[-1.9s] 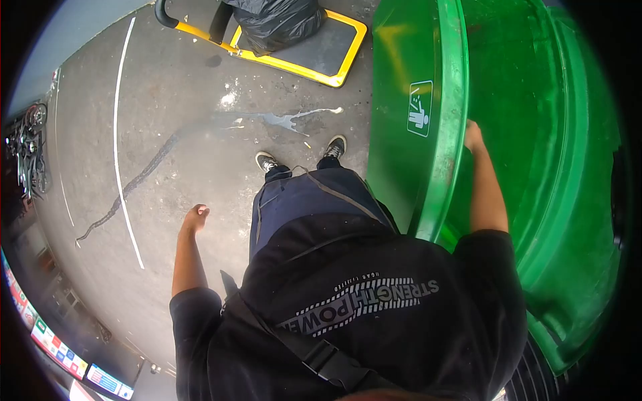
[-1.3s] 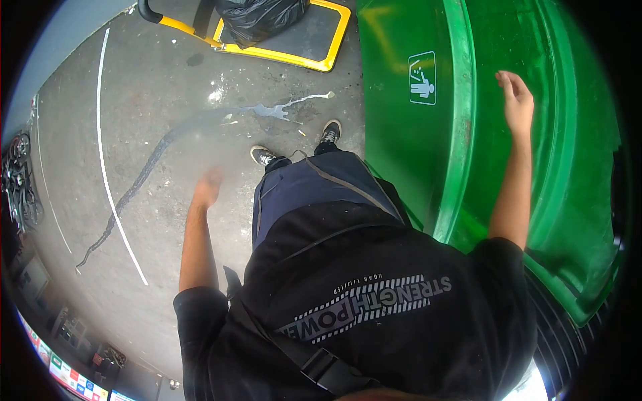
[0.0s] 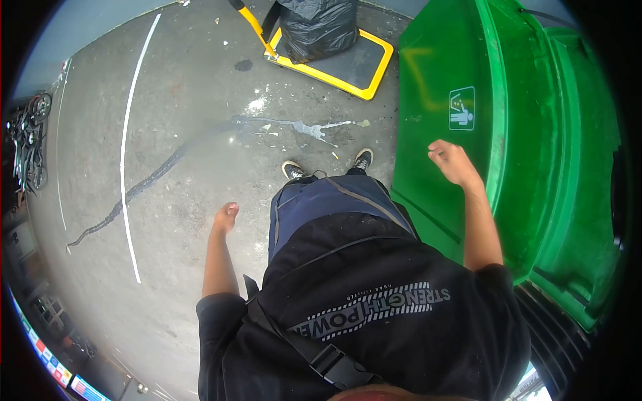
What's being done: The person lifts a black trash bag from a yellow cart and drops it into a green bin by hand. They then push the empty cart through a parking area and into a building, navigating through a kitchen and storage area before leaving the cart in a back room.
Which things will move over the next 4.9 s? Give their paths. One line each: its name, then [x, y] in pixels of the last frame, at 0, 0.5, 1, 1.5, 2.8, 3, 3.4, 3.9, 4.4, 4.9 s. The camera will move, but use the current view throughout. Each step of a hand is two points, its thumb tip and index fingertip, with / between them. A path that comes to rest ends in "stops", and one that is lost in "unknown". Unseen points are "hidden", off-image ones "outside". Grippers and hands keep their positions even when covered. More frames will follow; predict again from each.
black trash bag: [317, 24] [317, 24] [317, 24] [319, 11] [331, 10] [335, 11] [333, 10] [333, 19] [346, 15] outside
left hand: [237, 207]/[234, 205] [235, 238]/[235, 239] [208, 147]/[209, 146] [222, 108]/[222, 114] [293, 4]/outside outside outside outside [337, 7]/outside outside
right hand: [431, 154]/[432, 148] [384, 177]/[386, 179] [360, 79]/[377, 72] outside outside outside outside outside outside outside

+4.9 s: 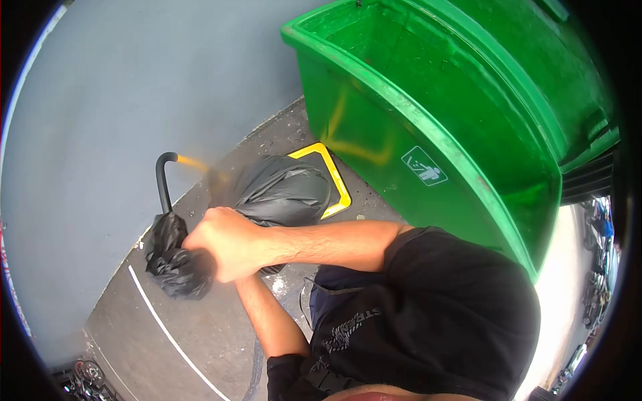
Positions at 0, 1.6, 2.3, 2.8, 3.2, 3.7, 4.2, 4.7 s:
black trash bag: [269, 200] [552, 100] [493, 179] [492, 178] [492, 178] [492, 178] hidden hidden
green bin lid: [552, 70] [552, 70] [552, 70] [565, 53] [528, 33] [562, 104] [464, 299] [144, 297]
left hand: [269, 183]/[249, 169] [557, 49]/[553, 33] [421, 123]/[418, 114] [357, 196]/[352, 186] [319, 251]/[307, 246] [300, 278]/[292, 276] [297, 346]/[290, 345] [360, 378]/[358, 377]

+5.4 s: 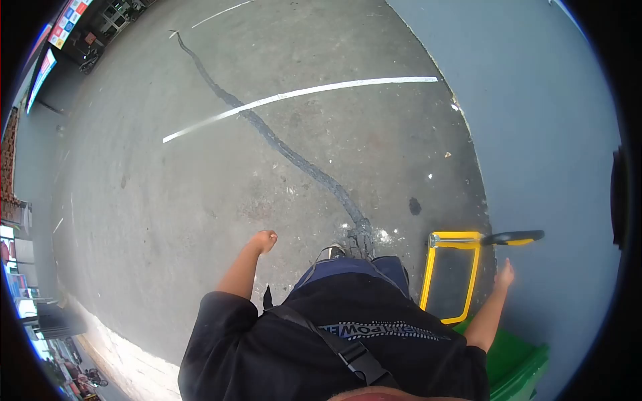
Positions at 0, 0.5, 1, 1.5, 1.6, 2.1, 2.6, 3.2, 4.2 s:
yellow platform cart: [451, 279] [456, 266] [455, 250] [450, 208] [449, 195] [434, 147] [400, 101] [371, 67] [362, 35]
left hand: [276, 237]/[275, 236] [281, 167]/[277, 171] [349, 77]/[345, 79] [414, 53]/[415, 55] [416, 52]/[420, 54] [413, 50]/[419, 54] [366, 57]/[367, 55] [370, 33]/[369, 30] outside
right hand: [505, 256]/[507, 262] [511, 233]/[508, 241] [508, 197]/[510, 205] [477, 124]/[484, 134] [467, 108]/[476, 117] [405, 69]/[413, 71] [401, 78]/[398, 72] [415, 39]/[412, 37] outside

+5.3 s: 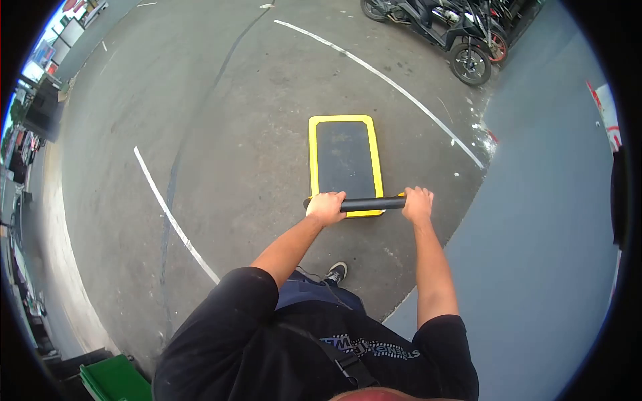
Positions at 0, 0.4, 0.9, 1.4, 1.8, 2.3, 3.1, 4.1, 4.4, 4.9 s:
yellow platform cart: [345, 163] [324, 109] [327, 45] [326, 6] outside outside outside outside outside outside
left hand: [343, 212]/[341, 201] [349, 137]/[348, 131] [352, 61]/[350, 58] [306, 23]/[308, 23] [291, 3]/[291, 3] outside outside outside outside outside
right hand: [409, 204]/[407, 197] [410, 131]/[406, 125] [395, 54]/[391, 51] [351, 17]/[350, 17] outside outside outside outside outside outside

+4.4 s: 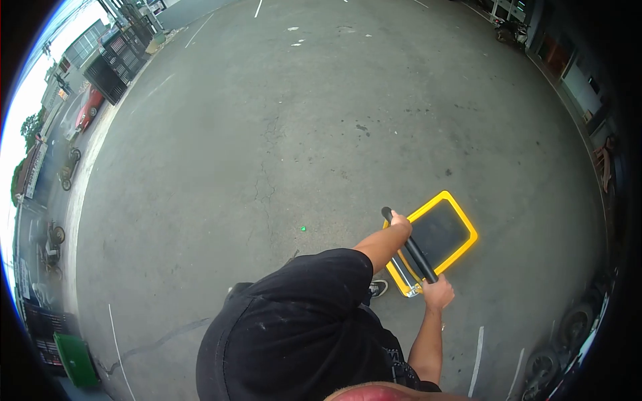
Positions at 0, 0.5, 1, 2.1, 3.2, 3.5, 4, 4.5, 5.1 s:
yellow platform cart: [432, 239] [498, 169] [526, 133] [548, 98] [552, 75] [551, 71] [549, 65] [551, 62] [553, 61]
left hand: [397, 247]/[401, 232] [478, 173]/[477, 170] [524, 147]/[525, 145] [551, 106]/[550, 107] [548, 74]/[546, 74] [546, 69]/[545, 68] [543, 62]/[543, 62] [543, 56]/[542, 57] [548, 58]/[548, 58]
right hand: [429, 281]/[438, 282] [501, 206]/[505, 208] [545, 176]/[544, 175] [564, 124]/[564, 124] [558, 86]/[558, 86] [556, 79]/[557, 80] [553, 71]/[554, 72] [551, 65]/[552, 67] [555, 66]/[556, 68]

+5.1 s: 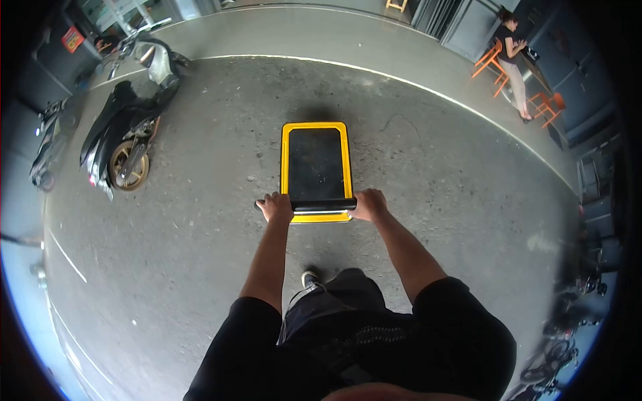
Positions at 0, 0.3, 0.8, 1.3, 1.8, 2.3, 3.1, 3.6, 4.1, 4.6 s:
yellow platform cart: [316, 168] [307, 100] [299, 39] [291, 21] [282, 14] outside outside outside outside outside
left hand: [285, 205]/[284, 200] [268, 125]/[269, 123] [261, 62]/[265, 61] [252, 48]/[255, 48] [241, 36]/[242, 35] [255, 12]/[257, 11] outside outside outside outside
right hand: [350, 211]/[357, 199] [327, 130]/[335, 125] [305, 64]/[313, 61] [291, 49]/[297, 47] [279, 28]/[281, 27] [287, 9]/[290, 8] outside outside outside outside

